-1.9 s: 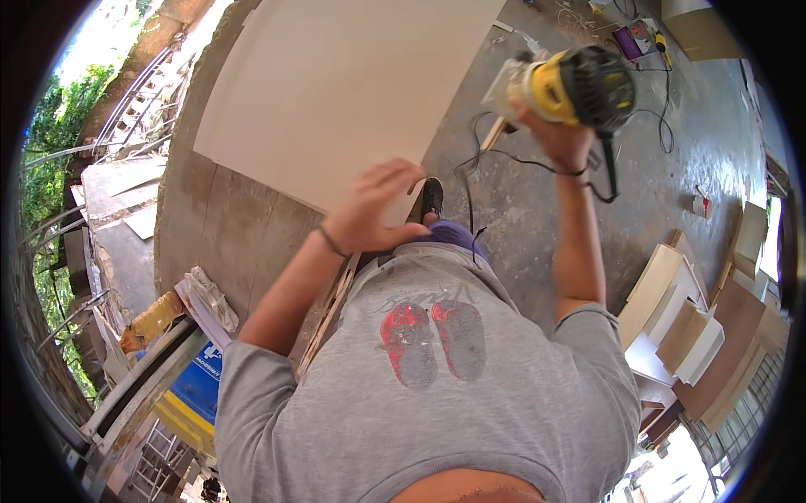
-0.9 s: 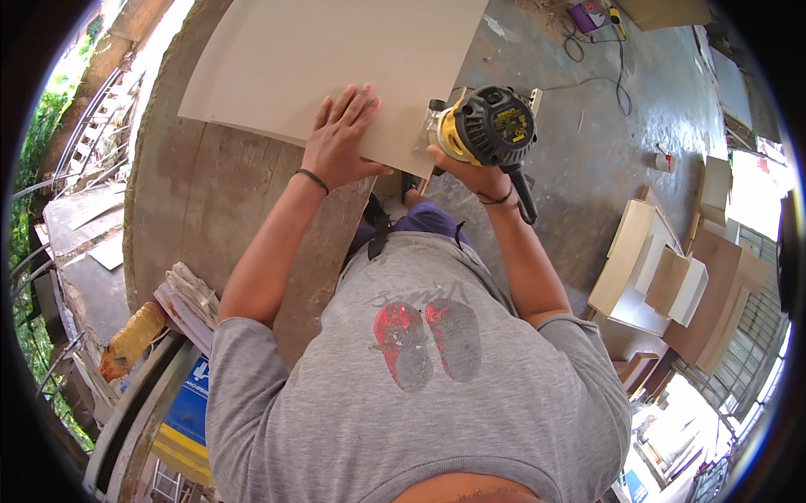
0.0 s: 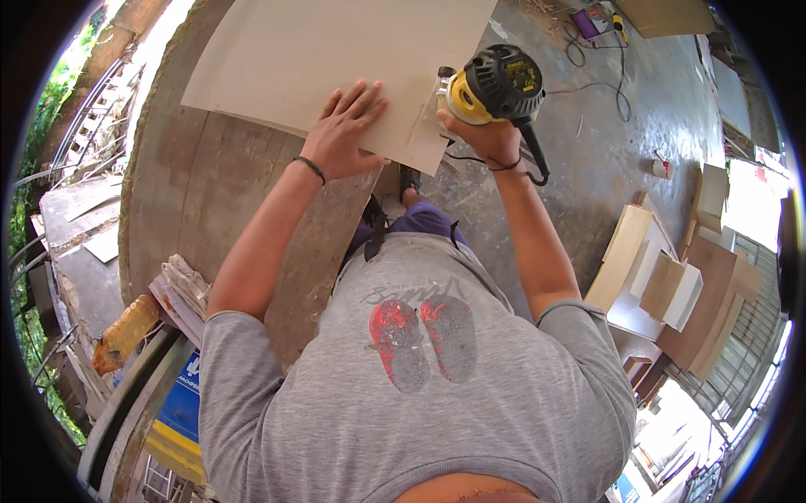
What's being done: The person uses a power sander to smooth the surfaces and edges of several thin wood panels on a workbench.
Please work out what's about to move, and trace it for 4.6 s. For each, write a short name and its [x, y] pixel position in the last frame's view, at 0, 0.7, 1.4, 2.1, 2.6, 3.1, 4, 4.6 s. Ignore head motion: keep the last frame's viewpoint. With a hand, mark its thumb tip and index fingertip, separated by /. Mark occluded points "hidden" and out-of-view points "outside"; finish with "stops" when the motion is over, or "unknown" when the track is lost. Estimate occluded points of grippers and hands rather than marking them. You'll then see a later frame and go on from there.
yellow and black trim router: [486, 91] [469, 135] [464, 138] [487, 116] [497, 156] [474, 148] [465, 147] [454, 170]
right hand: [440, 118]/[458, 88] [426, 159]/[439, 125] [420, 165]/[430, 139] [436, 142]/[453, 112] [443, 175]/[461, 141] [424, 174]/[436, 140] [421, 171]/[432, 140] [408, 195]/[421, 168]

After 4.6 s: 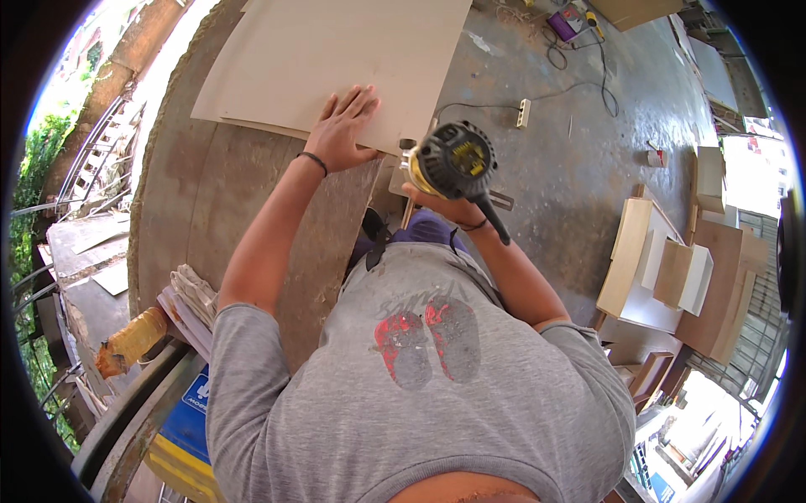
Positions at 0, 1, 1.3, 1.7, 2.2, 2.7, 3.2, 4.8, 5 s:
yellow and black trim router: [446, 162] [441, 132] [441, 180] [437, 138] [462, 44] outside outside [604, 92] [553, 59]
pale laminated wood panel: [335, 53] [335, 53] [335, 53] [335, 53] [335, 53] [335, 53] [335, 53] [388, 14] [375, 21]
left hand: [375, 150]/[374, 101] [365, 150]/[371, 105] [371, 141]/[367, 99] [378, 104]/[350, 81] [373, 121]/[349, 92] [363, 133]/[343, 103] [352, 138]/[334, 106] [413, 151]/[429, 137] [408, 148]/[418, 128]
right hand: [405, 190]/[415, 164] [405, 166]/[417, 135] [405, 199]/[420, 165] [405, 166]/[418, 134] [432, 72]/[442, 49] outside outside [576, 94]/[595, 79] [519, 71]/[532, 51]

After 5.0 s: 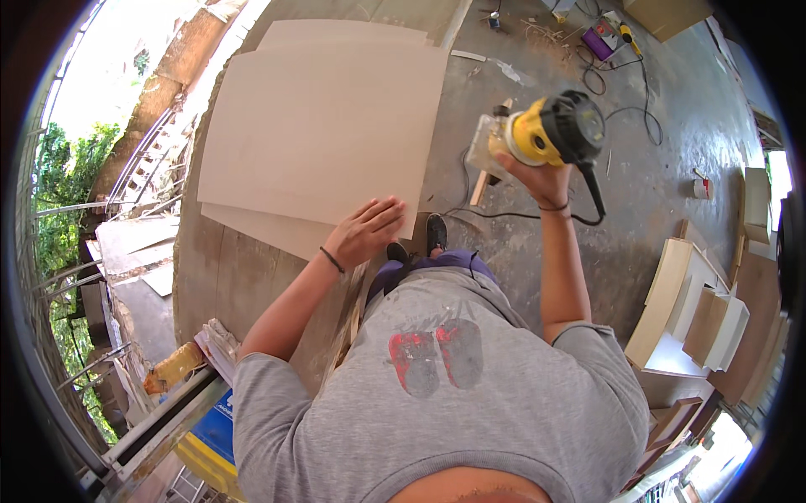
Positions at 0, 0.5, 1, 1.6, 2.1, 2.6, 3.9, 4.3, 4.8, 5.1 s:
yellow and black trim router: [544, 135] [455, 111] [450, 106] [446, 150] [437, 201] [457, 252] [443, 208] [454, 141] [454, 109] [466, 82]
pale laminated wood panel: [322, 136] [318, 143] [310, 139] [310, 139] [310, 139] [310, 139] [328, 147] [335, 149] stops
left hand: [390, 239]/[400, 220] [365, 230]/[346, 175] [361, 221]/[345, 168] [363, 215]/[347, 164] [365, 211]/[346, 158] [402, 194]/[377, 150] [364, 163]/[334, 135] [364, 166]/[333, 136] unknown
right hand: [500, 157]/[518, 126] [426, 149]/[433, 118] [415, 148]/[430, 119] [407, 190]/[419, 157] [399, 233]/[406, 208] [419, 267]/[427, 241] [399, 229]/[411, 208] [410, 177]/[424, 143] [415, 146]/[433, 115] [430, 120]/[449, 90]

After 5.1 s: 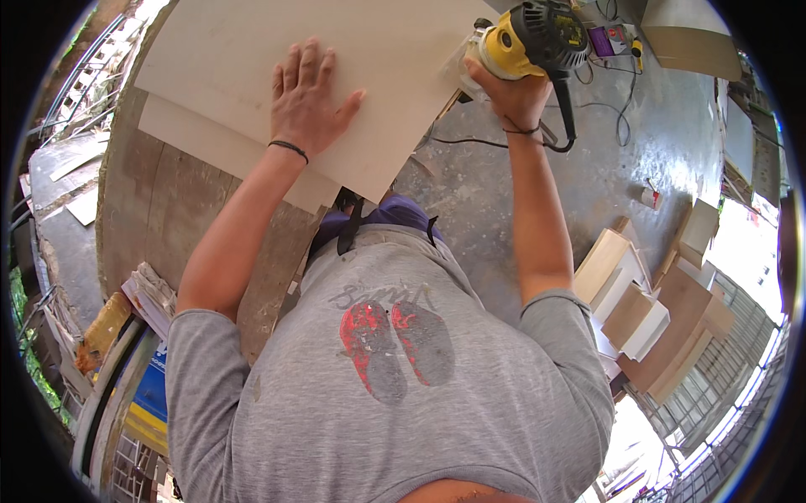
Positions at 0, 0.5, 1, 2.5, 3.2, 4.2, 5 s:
yellow and black trim router: [524, 43] [531, 20] [532, 4] [526, 51] [538, 1] [588, 160] [467, 121]
pale laminated wood panel: [320, 68] [320, 68] [320, 68] [320, 68] [320, 68] [312, 42] [328, 46]
left hand: [356, 90]/[328, 48] [349, 95]/[322, 51] [341, 98]/[315, 55] [371, 70]/[341, 35] [365, 66]/[335, 32] [476, 12]/[471, 12] [452, 0]/outside
right hand: [466, 63]/[500, 42] [485, 33]/[512, 20] [495, 14]/[521, 3] [463, 66]/[490, 44] [499, 11]/[523, 4] [543, 151]/[571, 133] [431, 118]/[447, 92]

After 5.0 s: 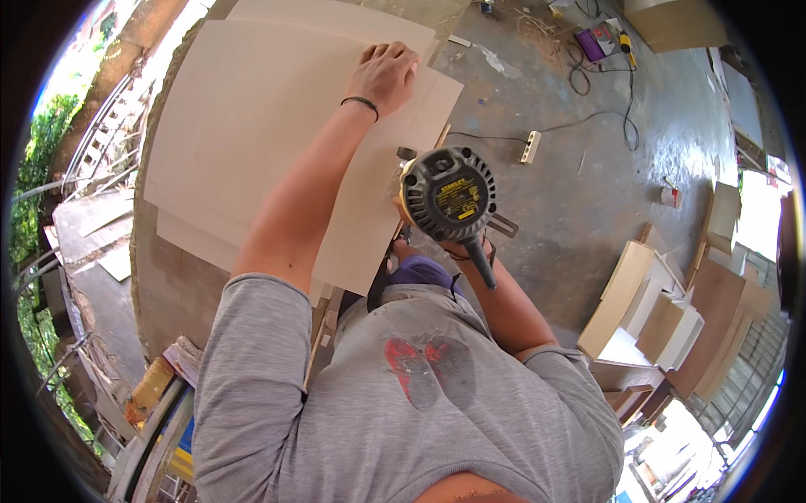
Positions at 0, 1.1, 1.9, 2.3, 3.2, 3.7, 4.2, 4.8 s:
yellow and black trim router: [445, 195] [501, 66] [444, 187] [413, 258] [515, 318] [527, 303] [542, 309] [546, 299]
pale laminated wood panel: [302, 145] [284, 162] [284, 162] [284, 162] [284, 162] [284, 162] [276, 128] [250, 187]
left hand: [410, 66]/[414, 60] [390, 52]/[391, 40] [321, 190]/[316, 155] [327, 180]/[320, 144] [363, 262]/[369, 237] [306, 198]/[284, 168] [194, 170]/[154, 159] [197, 258]/[208, 252]
right hand: [409, 199]/[420, 170] [454, 93]/[478, 69] [394, 217]/[412, 188] [369, 279]/[379, 257] [470, 307]/[508, 296] [487, 295]/[532, 282] [507, 298]/[550, 291] [516, 289]/[559, 281]

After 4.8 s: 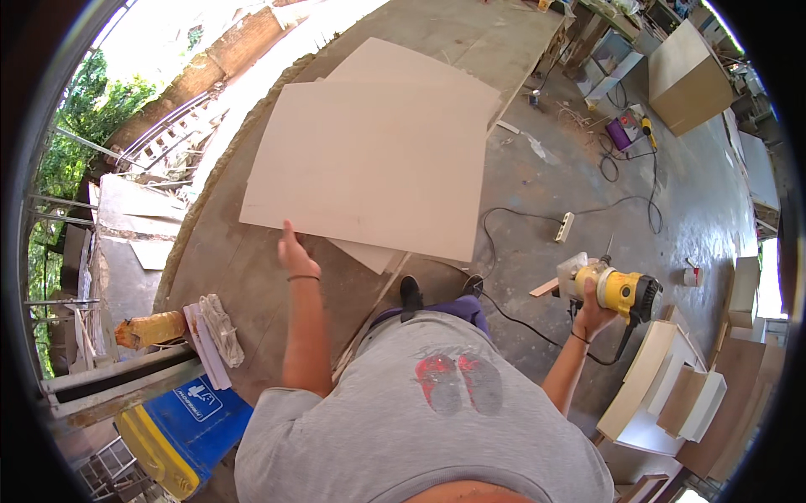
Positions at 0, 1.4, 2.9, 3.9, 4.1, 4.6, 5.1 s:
yellow and black trim router: [615, 289] [637, 322] hidden [655, 278] [642, 285] [610, 323] [553, 343]
pale laminated wood panel: [375, 166] [352, 53] [419, 30] [456, 52] [456, 52] [456, 52] hidden
pale laminated wood panel: [385, 151] [385, 151] [385, 151] [385, 151] [385, 151] [385, 151] [325, 163]
left hand: [286, 219]/[293, 225] outside [372, 38]/[374, 38] [349, 187]/[324, 161] [351, 224]/[336, 197] [364, 226]/[352, 204] [301, 234]/[296, 231]
right hand: [591, 280]/[621, 276] [628, 305]/[641, 314] unknown

